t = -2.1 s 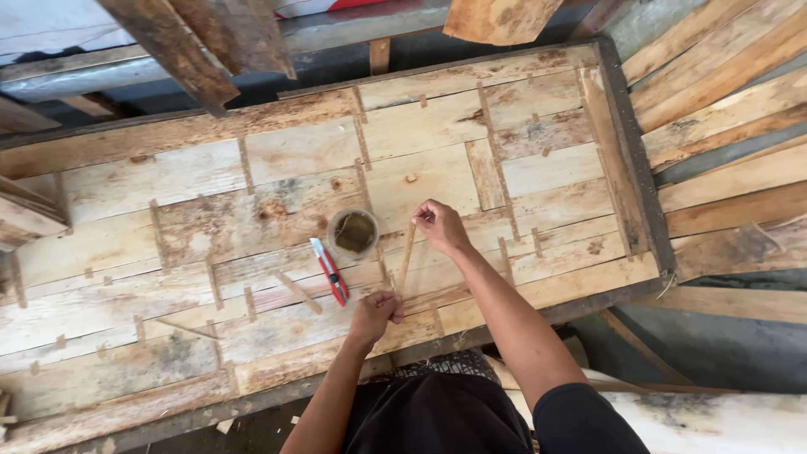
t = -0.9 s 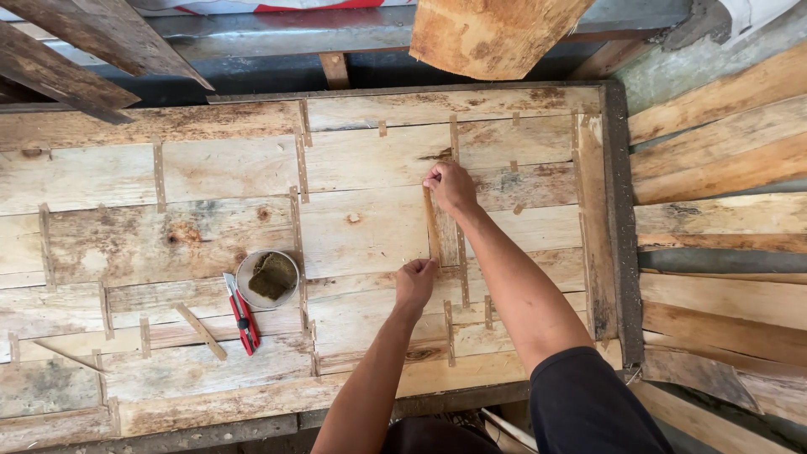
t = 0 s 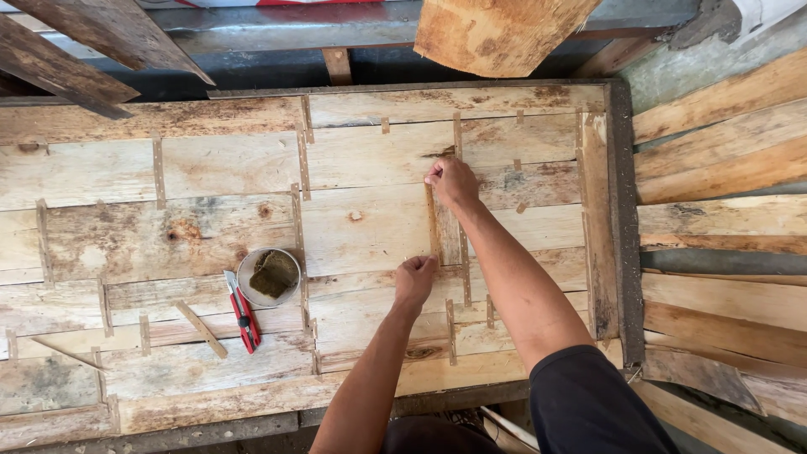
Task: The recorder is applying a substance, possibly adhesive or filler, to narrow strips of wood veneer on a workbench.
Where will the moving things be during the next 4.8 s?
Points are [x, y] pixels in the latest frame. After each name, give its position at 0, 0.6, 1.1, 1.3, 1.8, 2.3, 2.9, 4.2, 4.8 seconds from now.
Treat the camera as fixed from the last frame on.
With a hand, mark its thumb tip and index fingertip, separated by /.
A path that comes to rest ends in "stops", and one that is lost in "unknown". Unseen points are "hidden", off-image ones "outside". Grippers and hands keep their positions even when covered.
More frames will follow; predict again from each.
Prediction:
brown gummed paper tape strip: [431, 222] [431, 221] [430, 221] [437, 222] [471, 246] [432, 254] [435, 275] [436, 288] [437, 287]
left hand: [434, 257]/[437, 267] [434, 255]/[436, 266] [433, 252]/[436, 263] [446, 251]/[445, 257] [467, 265]/[463, 267] [433, 279]/[436, 286] [436, 307]/[439, 313] [438, 316]/[442, 323] [441, 316]/[442, 325]
right hand: [425, 179]/[432, 178] [424, 180]/[438, 169] [421, 190]/[437, 167] [421, 188]/[437, 167] [422, 191]/[435, 164] [427, 163]/[440, 162] [439, 242]/[445, 240] [433, 256]/[447, 249] [434, 256]/[445, 249]

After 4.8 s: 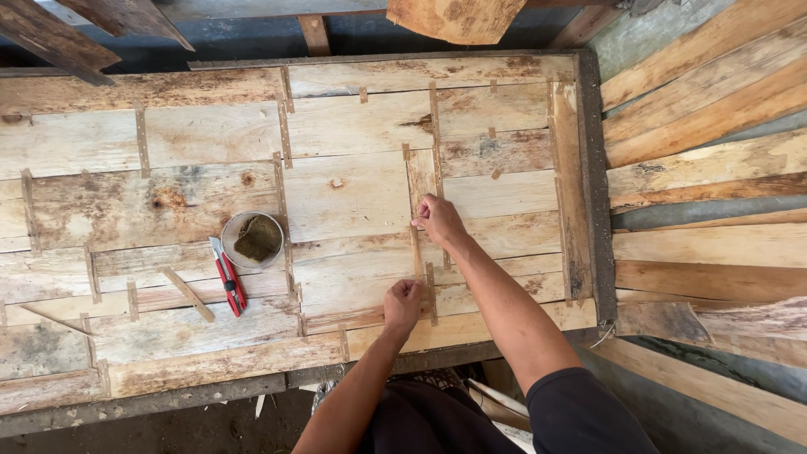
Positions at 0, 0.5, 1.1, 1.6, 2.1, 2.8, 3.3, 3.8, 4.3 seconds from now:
brown gummed paper tape strip: [415, 253] [416, 255] [417, 258] [420, 255] [452, 273] [415, 213] [412, 198] stops
left hand: [419, 281]/[421, 290] [419, 283]/[422, 292] [419, 282]/[422, 291] [432, 281]/[428, 284] [444, 291]/[439, 292] [413, 238]/[412, 243] [414, 219]/[413, 227] stops
right hand: [412, 222]/[422, 215] [409, 226]/[422, 216] [409, 233]/[421, 213] [409, 238]/[421, 211] [410, 236]/[422, 210] [427, 184]/[431, 190] [409, 176]/[421, 176] stops

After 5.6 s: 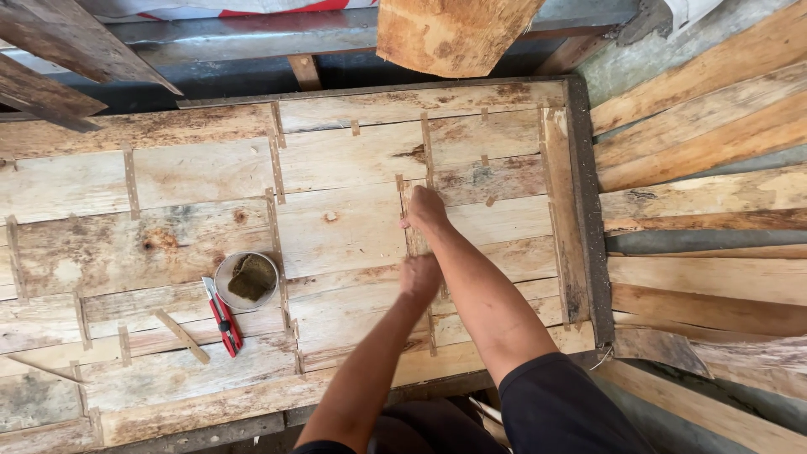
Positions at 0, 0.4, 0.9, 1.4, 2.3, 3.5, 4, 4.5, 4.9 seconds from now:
brown gummed paper tape strip: [411, 245] [427, 267] [372, 276] [297, 283] [251, 303] [263, 286] [381, 227] [423, 198] [424, 194]
left hand: [429, 272]/[426, 272] [424, 283]/[421, 284] [371, 293]/[373, 297] [293, 300]/[294, 301] [250, 309]/[247, 303] [251, 299]/[251, 282] [377, 245]/[379, 242] [416, 211]/[411, 215] [412, 206]/[409, 209]
right hand: [399, 227]/[419, 198] [400, 230]/[413, 206] [406, 197]/[416, 204] [319, 270]/[319, 269] [248, 301]/[260, 300] [258, 267]/[283, 257] [421, 215]/[422, 215] [441, 181]/[439, 183] [432, 186]/[435, 187]

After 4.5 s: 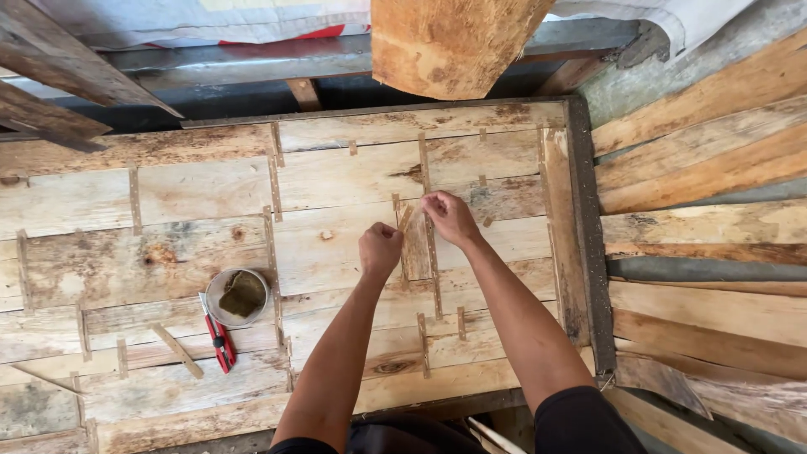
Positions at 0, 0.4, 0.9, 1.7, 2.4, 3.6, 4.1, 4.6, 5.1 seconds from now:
brown gummed paper tape strip: [406, 218] [407, 214] [405, 201] [414, 212] [414, 214] [421, 213] [443, 255] [417, 290] [417, 287]
left hand: [398, 232]/[394, 235] [395, 226]/[392, 229] [390, 199]/[386, 206] [412, 226]/[410, 231] [416, 228]/[417, 238] [419, 220]/[418, 229] [443, 265]/[436, 270] [415, 294]/[419, 299] [417, 293]/[420, 306]
right hand: [423, 202]/[423, 203] [415, 207]/[418, 208] [417, 199]/[420, 201] [417, 195]/[424, 194] [413, 197]/[420, 196] [405, 203]/[426, 187] [408, 204]/[427, 189] [429, 225]/[435, 229] [415, 278]/[431, 279]

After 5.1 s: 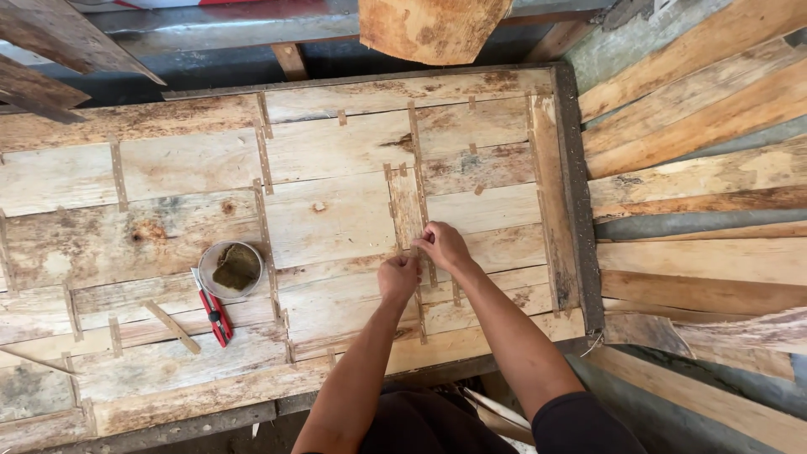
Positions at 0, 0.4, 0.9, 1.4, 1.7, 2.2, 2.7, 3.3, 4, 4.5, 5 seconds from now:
brown gummed paper tape strip: [414, 251] [367, 264] [250, 293] [230, 302] [260, 305] [360, 281] [409, 261] [424, 257] [427, 259] stops
left hand: [414, 256]/[418, 270] [359, 273]/[363, 271] [242, 291]/[247, 290] [230, 300]/[234, 289] [274, 302]/[284, 291] [355, 289]/[358, 290] [403, 271]/[404, 276] [421, 262]/[421, 265] [428, 262]/[429, 270] stops
right hand: [412, 242]/[427, 243] [389, 247]/[399, 244] [245, 289]/[250, 286] [234, 294]/[238, 284] [267, 300]/[255, 290] [374, 274]/[359, 271] [443, 227]/[438, 224] [429, 247]/[432, 245] [426, 246]/[431, 245] [422, 251]/[437, 238] [420, 255]/[434, 239]

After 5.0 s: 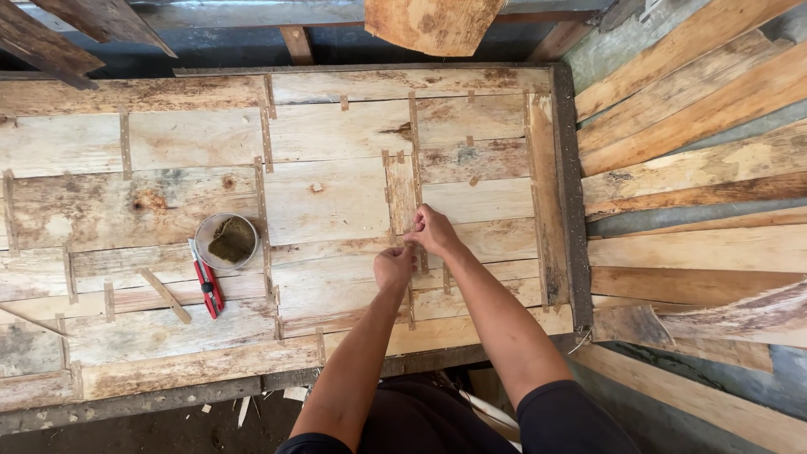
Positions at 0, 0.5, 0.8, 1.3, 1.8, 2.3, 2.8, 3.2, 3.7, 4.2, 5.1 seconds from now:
brown gummed paper tape strip: [410, 247] [378, 258] [357, 265] [320, 278] hidden hidden hidden hidden hidden hidden hidden
left hand: [412, 242]/[410, 254] [445, 270]/[438, 267] [416, 275]/[409, 279] [321, 279]/[314, 283] [274, 301]/[270, 302] [325, 290]/[319, 292] [362, 276]/[357, 276] stops
right hand: [403, 239]/[418, 223] [401, 242]/[418, 223] [404, 236]/[422, 225] [393, 225]/[401, 224] [208, 288]/[230, 246] [363, 251]/[369, 229] [410, 244]/[406, 223] [412, 236]/[409, 220] [421, 260]/[412, 232] [426, 252]/[423, 224] [419, 267]/[411, 240]

